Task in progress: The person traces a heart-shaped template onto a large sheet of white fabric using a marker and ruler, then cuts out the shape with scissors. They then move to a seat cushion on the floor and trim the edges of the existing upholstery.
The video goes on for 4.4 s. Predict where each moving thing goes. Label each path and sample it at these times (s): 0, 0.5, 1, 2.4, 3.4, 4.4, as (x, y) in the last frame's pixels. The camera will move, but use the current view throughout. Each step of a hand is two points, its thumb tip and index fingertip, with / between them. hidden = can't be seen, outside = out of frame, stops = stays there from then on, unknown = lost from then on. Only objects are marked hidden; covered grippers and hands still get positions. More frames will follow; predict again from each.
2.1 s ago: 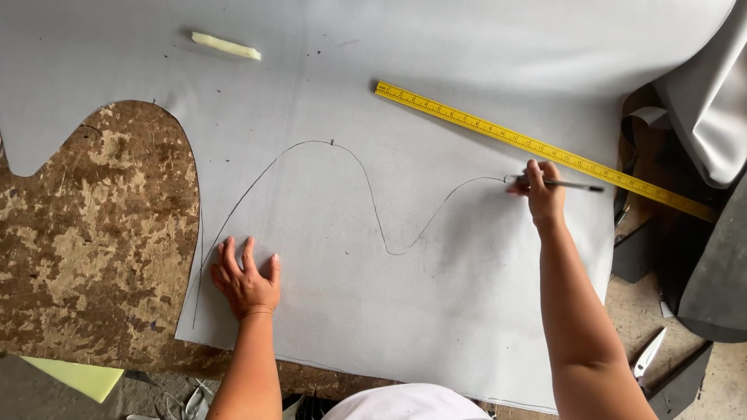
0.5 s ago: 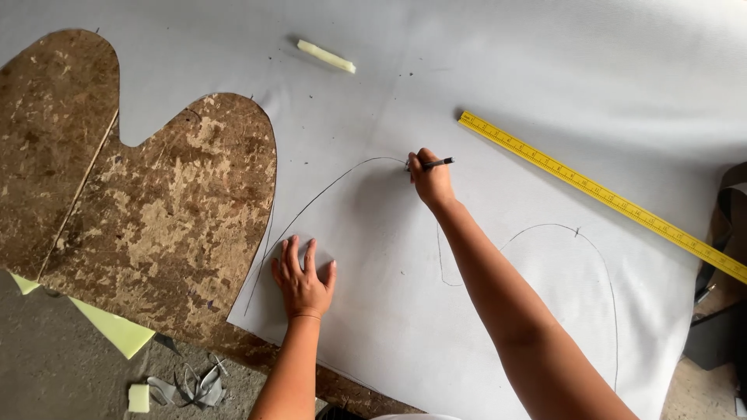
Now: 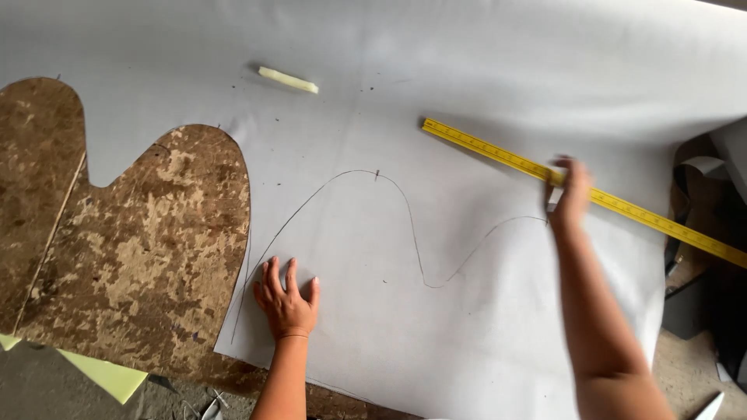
black marker pen: (553, 198) (546, 234) (341, 408) outside outside outside
long yellow ruler: (595, 196) (504, 183) (317, 258) (464, 395) (471, 406) (478, 410)
left hand: (314, 280)/(293, 260) (313, 278)/(293, 261) (281, 315)/(278, 306) (217, 328)/(214, 324) (212, 332)/(209, 327) (254, 351)/(237, 341)
right hand: (543, 177)/(547, 167) (521, 204)/(524, 194) (276, 332)/(251, 301) (496, 413)/(507, 399) outside outside

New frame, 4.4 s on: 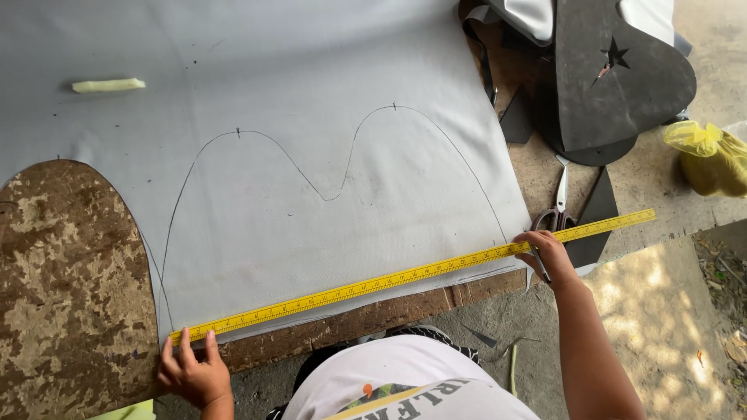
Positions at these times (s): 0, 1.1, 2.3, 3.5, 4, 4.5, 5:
black marker pen: (538, 261) (256, 277) (451, 257) (374, 237) (391, 223) (427, 177) (522, 130)
long yellow ruler: (420, 272) (380, 282) (379, 258) (586, 133) stops
left hand: (209, 331)/(187, 330) (253, 335)/(240, 320) (174, 300)/(172, 296) (241, 297)/(211, 291) (241, 295)/(212, 291) (242, 298)/(213, 293) (237, 291)/(210, 287)
right hand: (514, 254)/(512, 243) (234, 302)/(230, 295) (422, 278)/(436, 245) (357, 239)/(354, 234) (375, 227)/(373, 228) (416, 173)/(409, 160) (551, 206)/(578, 202)

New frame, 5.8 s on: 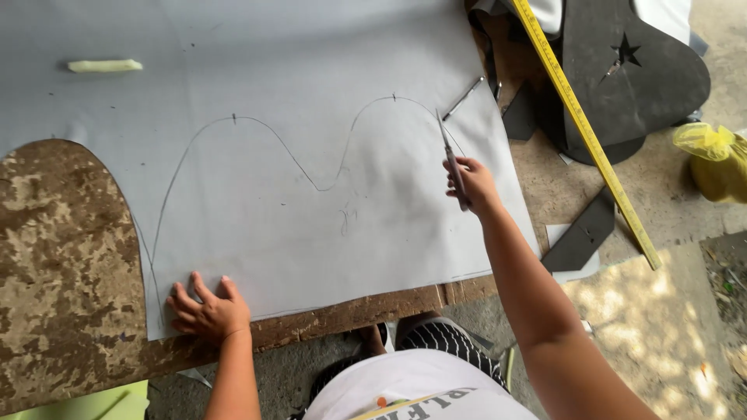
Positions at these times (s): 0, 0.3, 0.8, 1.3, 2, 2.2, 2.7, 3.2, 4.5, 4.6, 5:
large dark-handled scissors: (453, 166) (499, 131) (547, 159) (576, 308) (529, 298) (529, 296) (522, 285) (515, 272) (498, 215) (497, 212) (490, 194)
large white fabric sheet: (303, 152) (303, 152) (303, 152) (303, 152) (303, 152) (312, 162) (313, 167) (313, 171) (315, 178) stops
left hand: (223, 278)/(194, 274) (222, 277)/(193, 274) (221, 278)/(194, 272) (471, 273)/(476, 261) (496, 263)/(497, 270) (494, 265)/(497, 272) (501, 281)/(498, 284) (501, 287)/(496, 294) (469, 277)/(473, 257) (471, 274)/(469, 245) (485, 266)/(469, 244)
right hand: (443, 163)/(448, 163) (502, 125)/(494, 137) (530, 169)/(536, 169) (556, 304)/(554, 306) (511, 300)/(508, 309) (510, 298)/(516, 311) (503, 284)/(497, 296) (499, 270)/(494, 281) (478, 213)/(481, 228) (478, 210)/(480, 224) (471, 194)/(474, 208)

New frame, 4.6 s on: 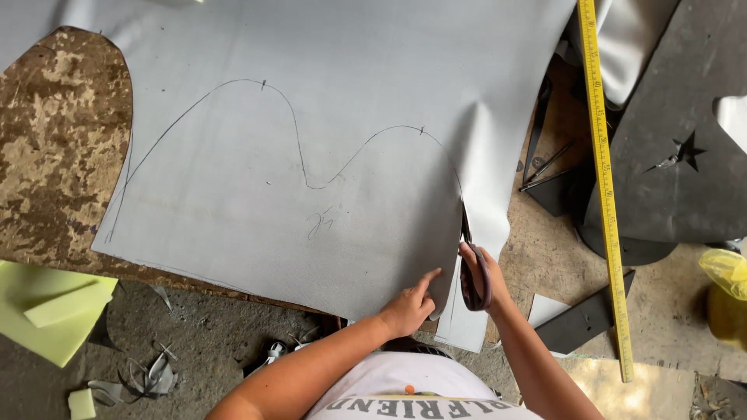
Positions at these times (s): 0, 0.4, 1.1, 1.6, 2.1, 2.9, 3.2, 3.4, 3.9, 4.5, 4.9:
large dark-handled scissors: (469, 251) (471, 232) (466, 217) (463, 201) (465, 190) (468, 157) (456, 142) (457, 136) (446, 120) (418, 110) (406, 111)
large white fabric sheet: (327, 152) (329, 153) (337, 152) (340, 151) (343, 144) (344, 139) (344, 143) (343, 140) (346, 141) stops
left hand: (429, 302)/(441, 274) (444, 301)/(441, 273) (439, 321)/(437, 280) (425, 323)/(435, 288) (427, 326)/(436, 290) (429, 274)/(433, 243) (433, 288)/(433, 253) stops
right hand: (461, 243)/(459, 259) (461, 226)/(461, 240) (454, 209)/(463, 228) (451, 194)/(457, 208) (452, 185)/(460, 200) (454, 163)/(468, 173) (443, 147)/(463, 153) (444, 146)/(467, 146) (437, 135)/(457, 131) (419, 126)/(426, 124) (412, 123)/(413, 130)

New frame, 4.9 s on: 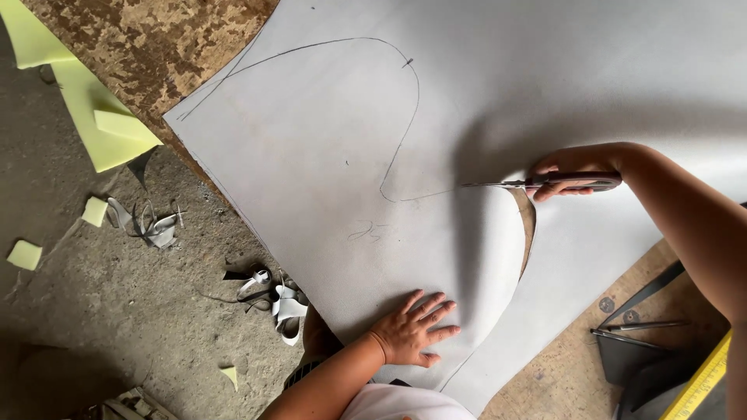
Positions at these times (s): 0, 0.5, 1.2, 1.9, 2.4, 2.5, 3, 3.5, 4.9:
large dark-handled scissors: (542, 183) (513, 178) (479, 185) (445, 202) (422, 220) (423, 221) (418, 233) (384, 240) (356, 218)
large white fabric sheet: (444, 157) (449, 150) (451, 147) (448, 145) (448, 145) (451, 144) (447, 128) (450, 111) (422, 100)
left hand: (438, 358)/(459, 328) (438, 357)/(459, 327) (440, 356)/(460, 326) (442, 358)/(460, 327) (438, 362)/(459, 330) (440, 361)/(461, 328) (416, 227)/(402, 221) (364, 243)/(354, 242) (312, 225)/(314, 217)
right hand: (539, 200)/(532, 204) (517, 196)/(500, 195) (482, 207)/(472, 200) (441, 222)/(463, 209) (415, 233)/(425, 234) (414, 231)/(433, 235) (411, 227)/(415, 246) (379, 227)/(379, 253) (352, 211)/(347, 224)

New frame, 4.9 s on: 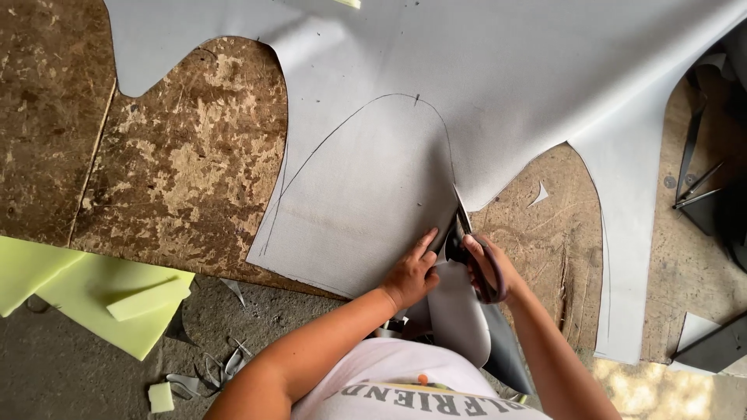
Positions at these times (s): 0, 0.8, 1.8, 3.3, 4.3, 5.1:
large dark-handled scissors: (470, 241) (461, 216) (459, 177) (445, 102) (311, 126) (291, 194)
large white fabric sheet: (461, 123) (449, 104) (446, 86) (428, 56) (382, 43) (429, 24)
heart-shaped white fabric cutout: hidden hidden hidden hidden (362, 226) (355, 251)
left hand: (435, 270)/(431, 263) (425, 281)/(429, 271) (422, 279)/(440, 260) (428, 285)/(439, 268) (429, 288)/(442, 270) (415, 285)/(419, 284)
right hand: (467, 237)/(462, 251) (454, 205)/(453, 226) (450, 166)/(453, 193) (435, 112)/(455, 110) (319, 149)/(326, 136) (286, 196)/(292, 202)

